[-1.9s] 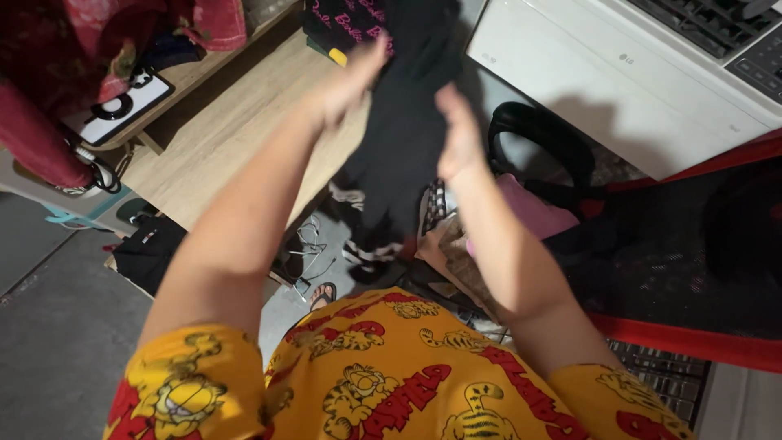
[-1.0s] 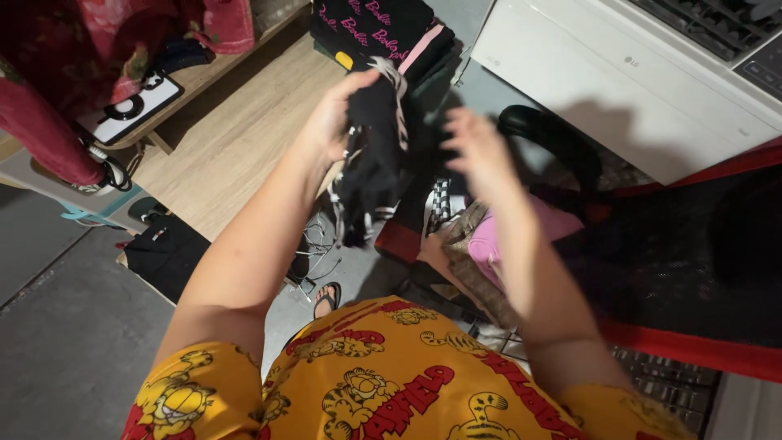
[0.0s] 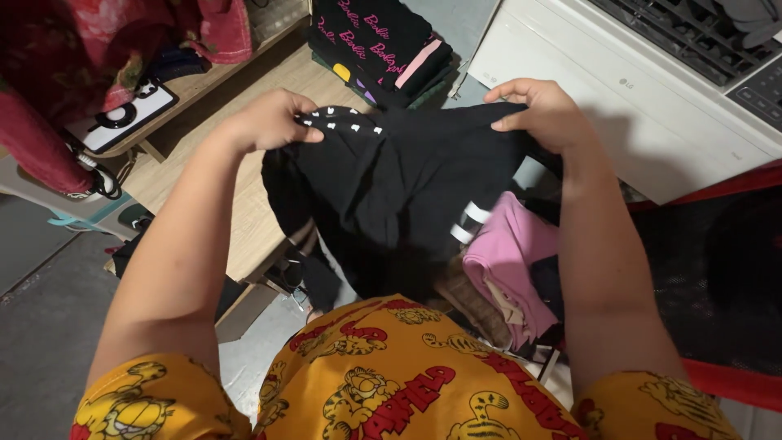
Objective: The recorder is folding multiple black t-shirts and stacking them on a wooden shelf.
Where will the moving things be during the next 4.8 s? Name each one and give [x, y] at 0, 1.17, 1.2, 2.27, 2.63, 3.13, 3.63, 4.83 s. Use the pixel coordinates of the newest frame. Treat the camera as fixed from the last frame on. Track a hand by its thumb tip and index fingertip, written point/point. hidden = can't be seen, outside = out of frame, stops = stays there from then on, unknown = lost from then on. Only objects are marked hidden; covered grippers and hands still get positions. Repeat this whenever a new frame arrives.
black long-sleeved shirt with white stripes: [397, 189] [380, 169] [380, 167] [251, 146] [169, 161] [202, 159] [233, 201] [309, 175]
left hand: [320, 141]/[322, 126] [403, 98]/[411, 88] [402, 95]/[409, 85] unknown
right hand: [497, 125]/[489, 102] [421, 173]/[418, 152] [423, 175]/[419, 157] [378, 229]/[377, 214] [433, 197]/[445, 197] [517, 80]/[525, 80] [629, 73]/[636, 62] [200, 179]/[199, 189]

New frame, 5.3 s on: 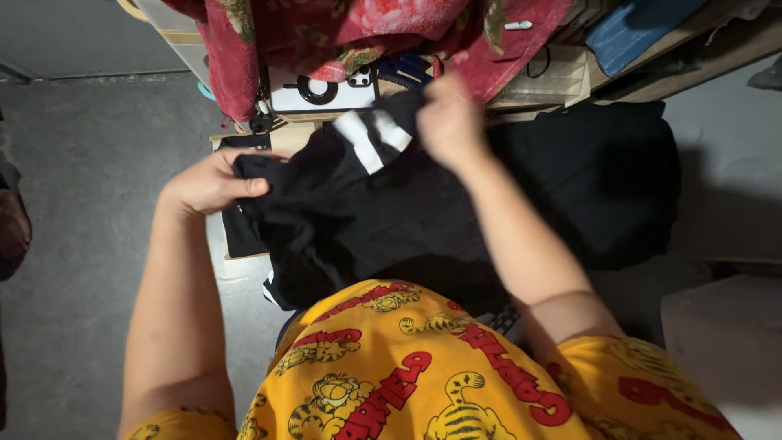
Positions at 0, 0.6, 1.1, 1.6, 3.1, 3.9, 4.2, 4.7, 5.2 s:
black long-sleeved shirt with white stripes: [434, 214] [452, 186] [461, 173] [468, 175] [483, 172] [451, 169] [432, 171] [441, 170] [454, 191]
left hand: [271, 189]/[288, 166] [258, 143]/[268, 131] [267, 127]/[270, 114] [331, 216]/[290, 209] [437, 214]/[438, 175] [265, 154]/[277, 153] [242, 154]/[265, 151] [226, 161]/[253, 149] [242, 155]/[243, 161]
right hand: [436, 115]/[430, 95] [473, 241]/[485, 229] [521, 169]/[508, 155] [563, 154]/[566, 149] [600, 66]/[596, 51] [588, 114]/[590, 114] [604, 112]/[593, 95] [650, 153]/[661, 146] [662, 176]/[659, 153]

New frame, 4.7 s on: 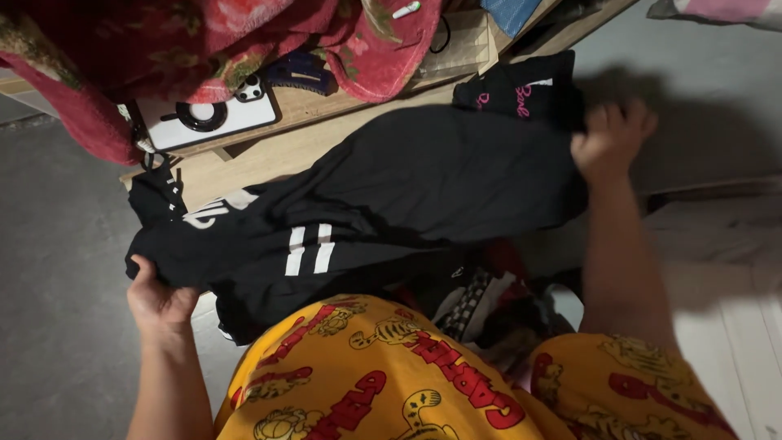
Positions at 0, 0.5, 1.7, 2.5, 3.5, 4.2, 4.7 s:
black long-sleeved shirt with white stripes: [373, 202] [390, 212] [408, 193] [400, 193] [398, 196] [400, 187] [411, 181]
left hand: [133, 252]/[164, 228] [152, 238]/[159, 240] [349, 259]/[337, 224] [282, 236]/[281, 230] [281, 226]/[278, 222] [255, 205]/[244, 199] [367, 208]/[346, 164]
right hand: [581, 131]/[590, 123] [599, 148]/[592, 126] [389, 256]/[403, 238] [517, 218]/[514, 217] [512, 245]/[510, 233] [511, 112]/[526, 109] [424, 176]/[430, 144]

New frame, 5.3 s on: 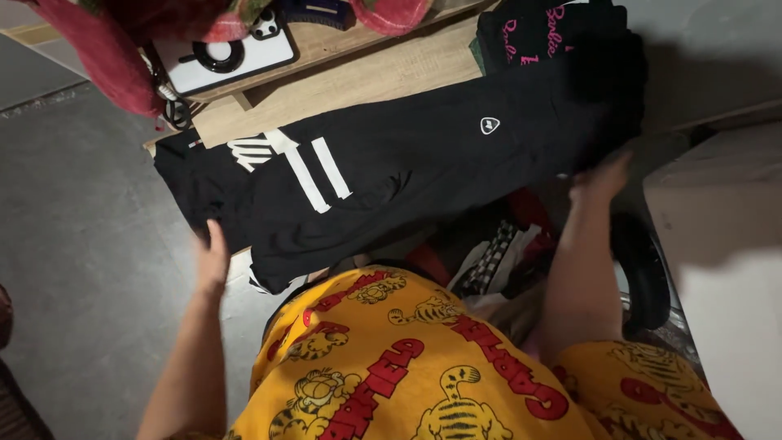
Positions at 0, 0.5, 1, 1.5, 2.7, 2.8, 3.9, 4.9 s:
black long-sleeved shirt with white stripes: [422, 159] [428, 157] [428, 176] [411, 144] [413, 144] [421, 141] [399, 150] [409, 150]
left hand: [215, 223]/[205, 216] [263, 297]/[274, 289] [221, 319]/[234, 310] [166, 210]/[207, 198] [349, 177]/[328, 164] [293, 204]/[261, 191] [219, 158]/[241, 158] [237, 188]/[205, 177]
right hand: [629, 150]/[608, 143] [531, 186]/[501, 181] [636, 192]/[620, 170] [594, 62]/[606, 47] [601, 90]/[600, 76] [565, 103]/[566, 79] [470, 145]/[449, 111] [480, 124]/[488, 105]

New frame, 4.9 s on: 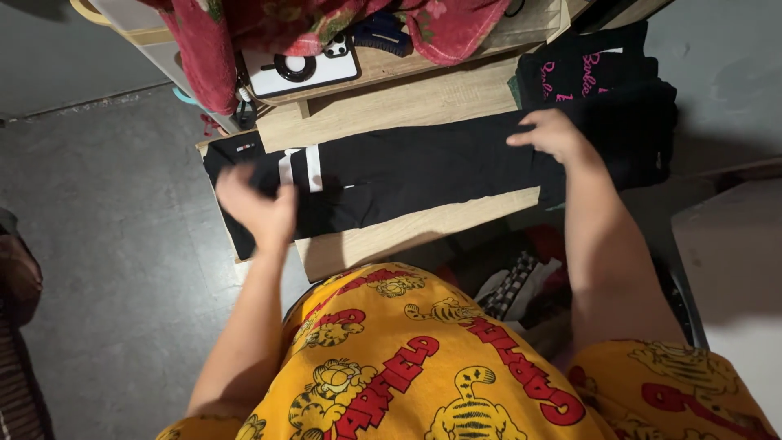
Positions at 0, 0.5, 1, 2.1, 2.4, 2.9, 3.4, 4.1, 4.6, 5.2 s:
black long-sleeved shirt with white stripes: [440, 165] [442, 157] [439, 151] [452, 163] [445, 163] [439, 157] [439, 157] [433, 163] [392, 169] [379, 171]
left hand: [277, 184]/[250, 170] [298, 198]/[281, 158] [312, 180]/[292, 157] [379, 204]/[381, 169] [410, 199]/[392, 156] [487, 205]/[499, 159] [521, 162]/[506, 149] [472, 133]/[479, 153] [420, 135]/[458, 152] [454, 205]/[451, 158]
right hand: [510, 147]/[518, 130] [559, 93]/[569, 72] unknown

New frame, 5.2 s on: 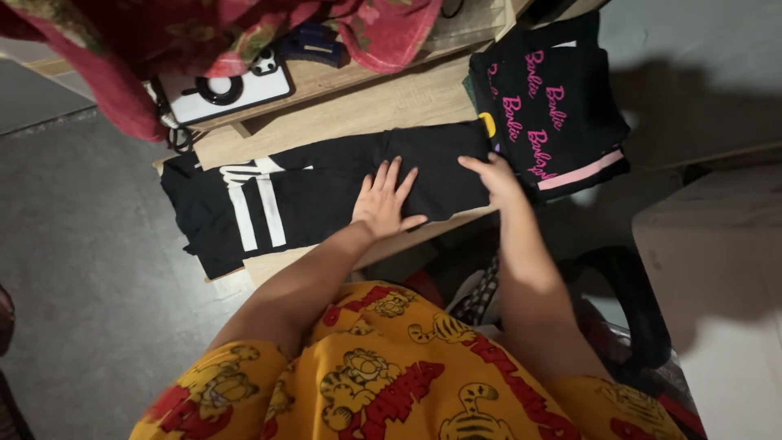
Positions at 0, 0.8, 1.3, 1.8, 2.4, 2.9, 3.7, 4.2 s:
black long-sleeved shirt with white stripes: [342, 189] [342, 190] [345, 191] [347, 193] [349, 190] [338, 194] [370, 190] [451, 169]
left hand: [423, 216]/[414, 167] [401, 130]/[388, 136] [394, 126]/[386, 122] [381, 131]/[384, 129] [371, 130]/[375, 119] [406, 189]/[406, 151] [212, 227]/[206, 221] [352, 225]/[330, 189]
right hand: [460, 163]/[463, 155] [462, 162]/[468, 147] [462, 161]/[477, 149] [464, 163]/[476, 151] [465, 161]/[474, 151] [379, 204]/[389, 169] [500, 151]/[531, 124] [554, 134]/[592, 112]

